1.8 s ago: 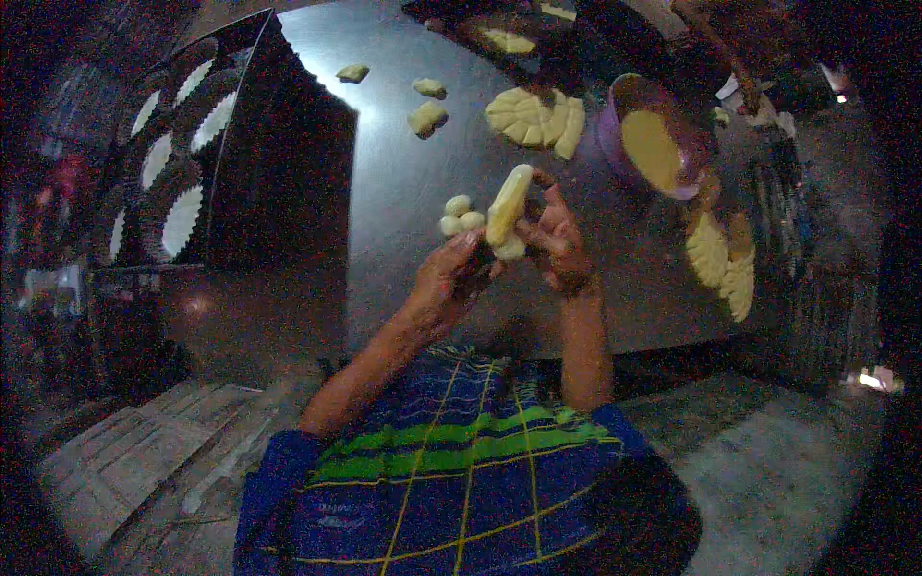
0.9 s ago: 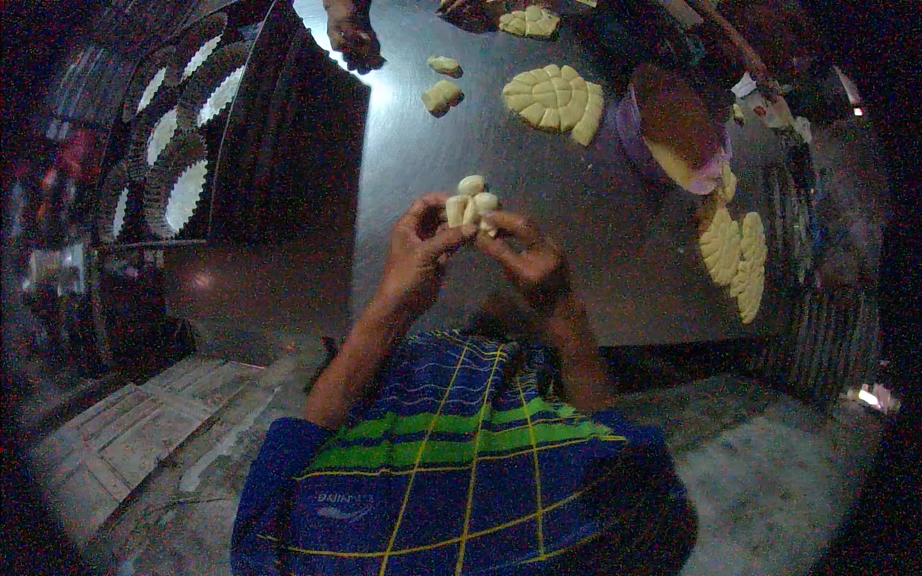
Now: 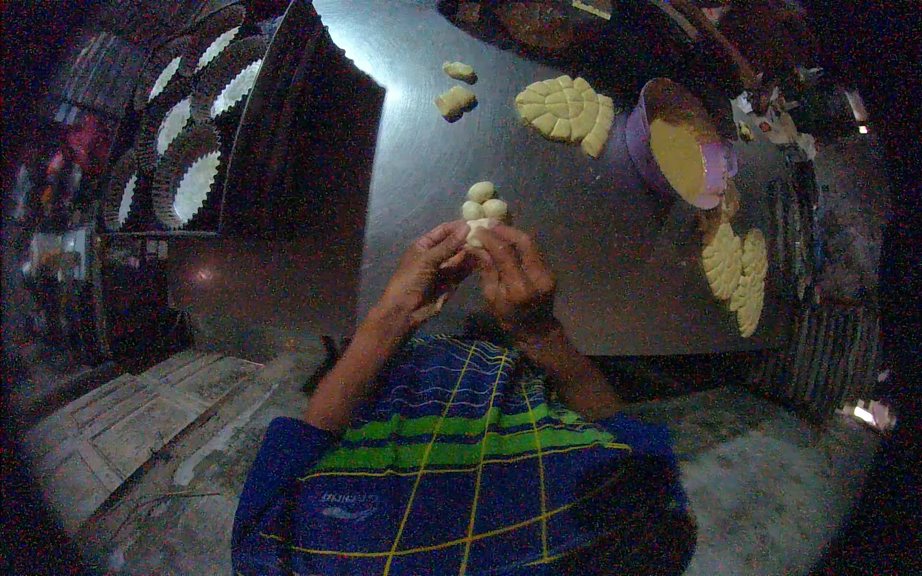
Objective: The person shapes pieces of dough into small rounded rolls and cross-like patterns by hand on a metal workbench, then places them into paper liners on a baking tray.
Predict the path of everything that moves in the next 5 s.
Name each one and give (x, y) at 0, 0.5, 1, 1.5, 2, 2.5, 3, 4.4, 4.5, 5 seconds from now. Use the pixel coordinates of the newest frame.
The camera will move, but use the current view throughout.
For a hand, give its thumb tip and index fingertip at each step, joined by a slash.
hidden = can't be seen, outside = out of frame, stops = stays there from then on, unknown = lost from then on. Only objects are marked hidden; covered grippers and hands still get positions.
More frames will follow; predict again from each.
small dough piece: (477, 233) (473, 228) (488, 271) (486, 286) (515, 230) (509, 204) (521, 177) (523, 192) stops
small dough piece: (455, 101) (455, 101) (455, 101) (455, 101) (455, 101) (458, 120) (443, 154) hidden hidden (564, 234)
left hand: (459, 232)/(471, 227) (477, 236)/(474, 219) (475, 276)/(476, 266) (486, 281)/(487, 258) (476, 228)/(469, 199) (456, 137)/(438, 117) (431, 164)/(430, 161) (471, 245)/(473, 228) (481, 259)/(482, 243) (539, 257)/(546, 229)
right hand: (482, 253)/(477, 226) (490, 248)/(492, 224) (488, 270)/(491, 252) (501, 277)/(498, 270) (518, 229)/(516, 221) (508, 216)/(507, 209) (514, 199)/(515, 181) (455, 289)/(448, 260) (460, 298)/(453, 269) (564, 256)/(570, 230)

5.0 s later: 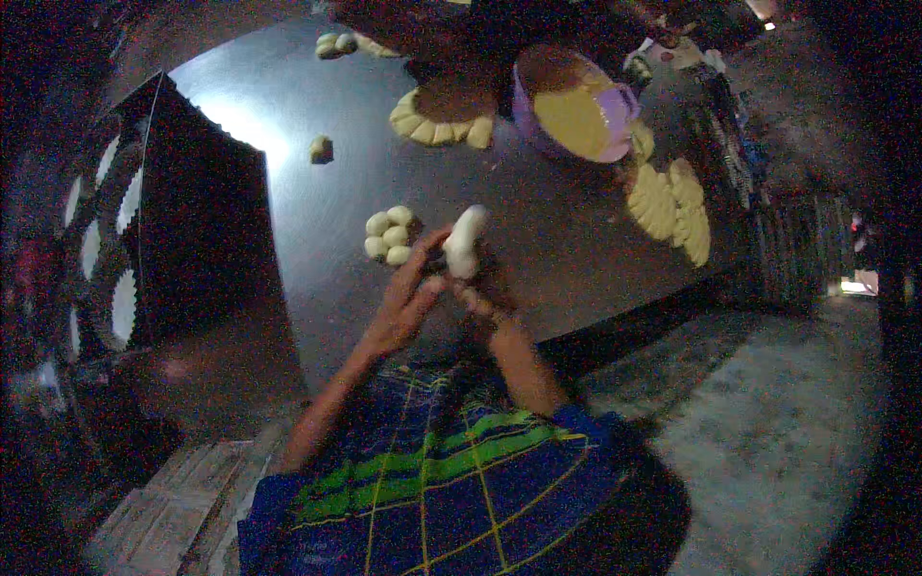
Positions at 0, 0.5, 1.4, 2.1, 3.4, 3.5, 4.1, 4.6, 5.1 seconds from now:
small dough piece: (464, 242) (566, 136) (533, 136) (432, 221) (396, 275) (397, 275) (410, 291) (426, 300) (449, 235)
left hand: (447, 274)/(448, 241) (309, 282)/(314, 276) (406, 255)/(419, 255) (400, 216)/(417, 210) (398, 280)/(397, 250) (398, 277)/(397, 248) (405, 290)/(409, 275) (431, 299)/(428, 279) (399, 252)/(387, 212)
right hand: (481, 259)/(480, 231) (578, 145)/(571, 137) (541, 150)/(536, 109) (462, 241)/(465, 206) (410, 270)/(414, 253) (413, 270)/(416, 254) (423, 287)/(418, 266) (440, 298)/(439, 288) (449, 239)/(456, 232)

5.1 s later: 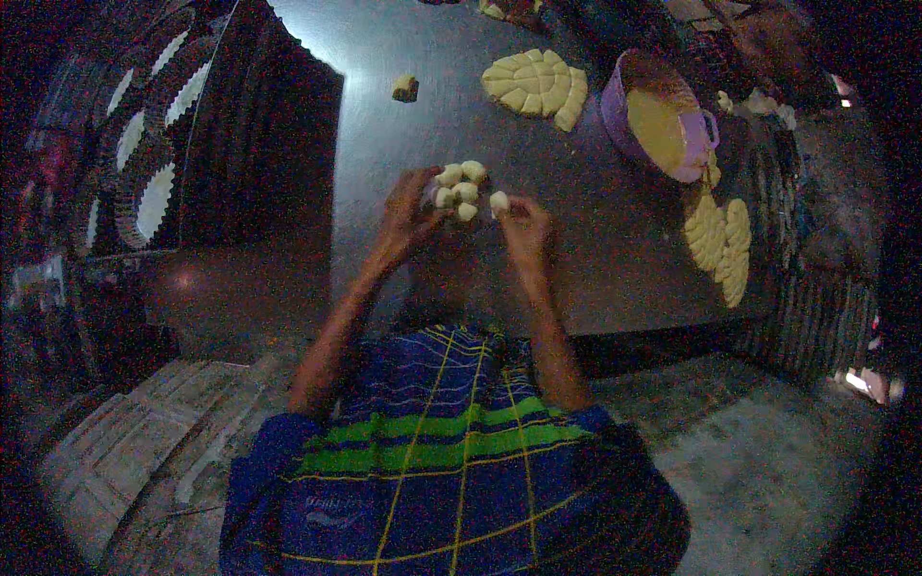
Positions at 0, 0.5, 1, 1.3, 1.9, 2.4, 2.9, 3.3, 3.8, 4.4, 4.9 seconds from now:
cluster of dough balls: (461, 190) (461, 190) (464, 200) (465, 202) (441, 222) (450, 232) (446, 227) (330, 175) (145, 236) (122, 296) (122, 296)
small dough piece: (403, 88) (403, 88) (403, 88) (403, 88) (403, 88) (403, 88) (403, 88) (403, 88) (403, 88) (455, 114) (450, 232)
left hand: (444, 210)/(440, 168) (443, 209)/(440, 166) (451, 213)/(444, 166) (451, 209)/(439, 169) (370, 235)/(362, 220) (277, 312)/(267, 308) (280, 310)/(271, 308) (290, 308)/(282, 305) (286, 303)/(278, 298) (284, 305)/(277, 298) (325, 302)/(321, 288)
right hand: (496, 207)/(504, 201) (493, 197)/(494, 187) (473, 176)/(473, 165) (477, 184)/(473, 172) (450, 217)/(446, 193) (462, 214)/(481, 183) (463, 207)/(483, 189) (377, 143)/(383, 129) (175, 229)/(162, 199) (436, 108)/(443, 107) (460, 229)/(451, 216)

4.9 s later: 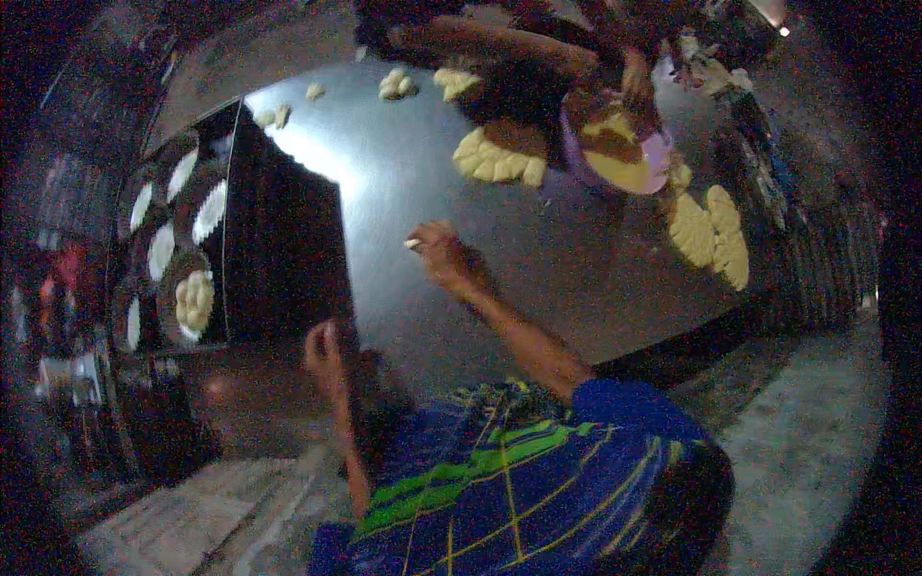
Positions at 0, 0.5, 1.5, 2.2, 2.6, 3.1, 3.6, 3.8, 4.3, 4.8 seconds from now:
small dough piece: (413, 243) hidden hidden (484, 268) (462, 274) (470, 306) (444, 301) (439, 295) (443, 292) (455, 301)
left hand: (342, 332)/(337, 324) (497, 301)/(491, 291) (385, 323)/(388, 317) (454, 285)/(478, 286) (441, 270)/(447, 267) (460, 310)/(460, 300) (430, 293)/(441, 290) (433, 303)/(434, 289) (438, 289)/(440, 281) (448, 305)/(451, 296)
right hand: (429, 248)/(420, 240) (452, 320)/(445, 308) (623, 187)/(614, 176) (493, 287)/(492, 228) (485, 289)/(476, 269) (483, 304)/(475, 289) (450, 310)/(434, 296) (447, 304)/(448, 290) (459, 310)/(452, 293) (456, 303)/(456, 297)

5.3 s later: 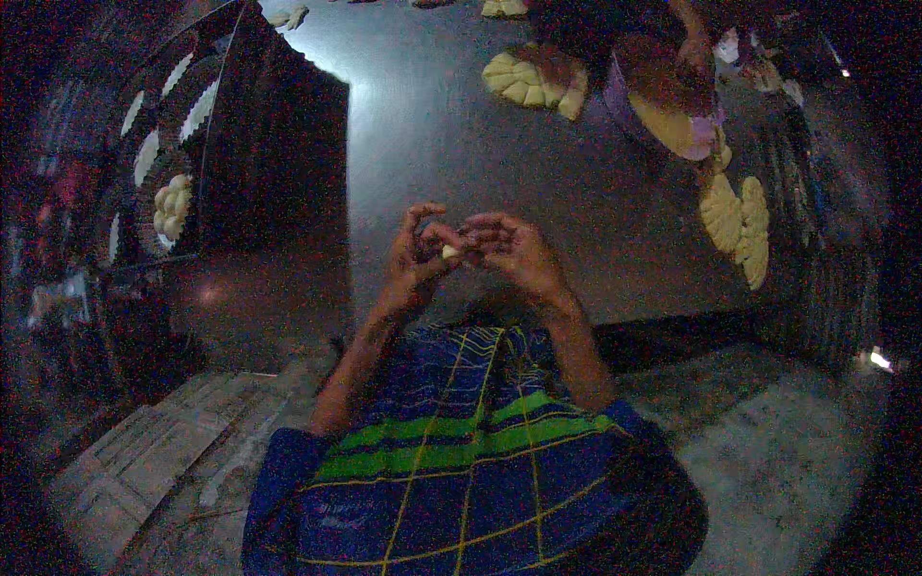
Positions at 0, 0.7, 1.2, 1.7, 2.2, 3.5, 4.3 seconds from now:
small dough piece: (451, 252) (485, 234) stops
small dough piece: hidden (575, 111) (560, 136) (553, 163) (540, 212) (643, 125) (530, 151)
left hand: (462, 255)/(446, 212) (363, 249)/(353, 224) (384, 242)/(379, 231) (517, 236)/(516, 213) (540, 226)/(552, 205) (385, 231)/(389, 226) (468, 207)/(493, 202)
right hand: (473, 250)/(468, 238) (555, 136)/(555, 125) (559, 135)/(560, 129) (482, 247)/(475, 230) (537, 216)/(536, 194) (647, 127)/(636, 118) (535, 166)/(541, 104)

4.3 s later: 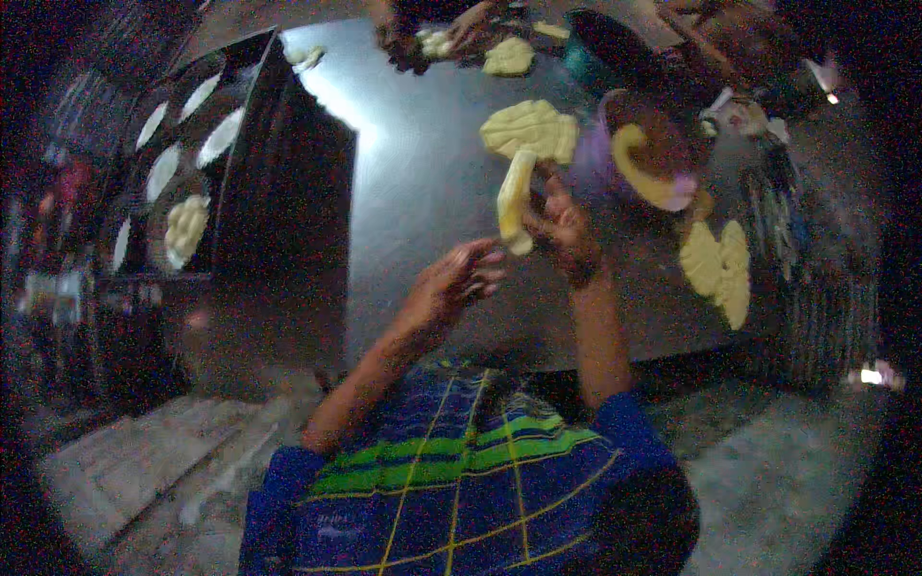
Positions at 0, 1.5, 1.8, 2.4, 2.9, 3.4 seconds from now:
small dough piece: (514, 202) (442, 263) (450, 256) (453, 269) (474, 260) (474, 255)
left hand: (458, 254)/(481, 249) (435, 252)/(443, 252) (446, 266)/(447, 250) (447, 267)/(452, 259) (469, 262)/(470, 252) (453, 253)/(446, 217)
right hand: (518, 215)/(524, 157) (462, 274)/(457, 250) (461, 270)/(462, 253) (465, 280)/(460, 266) (483, 259)/(482, 255) (483, 263)/(481, 251)

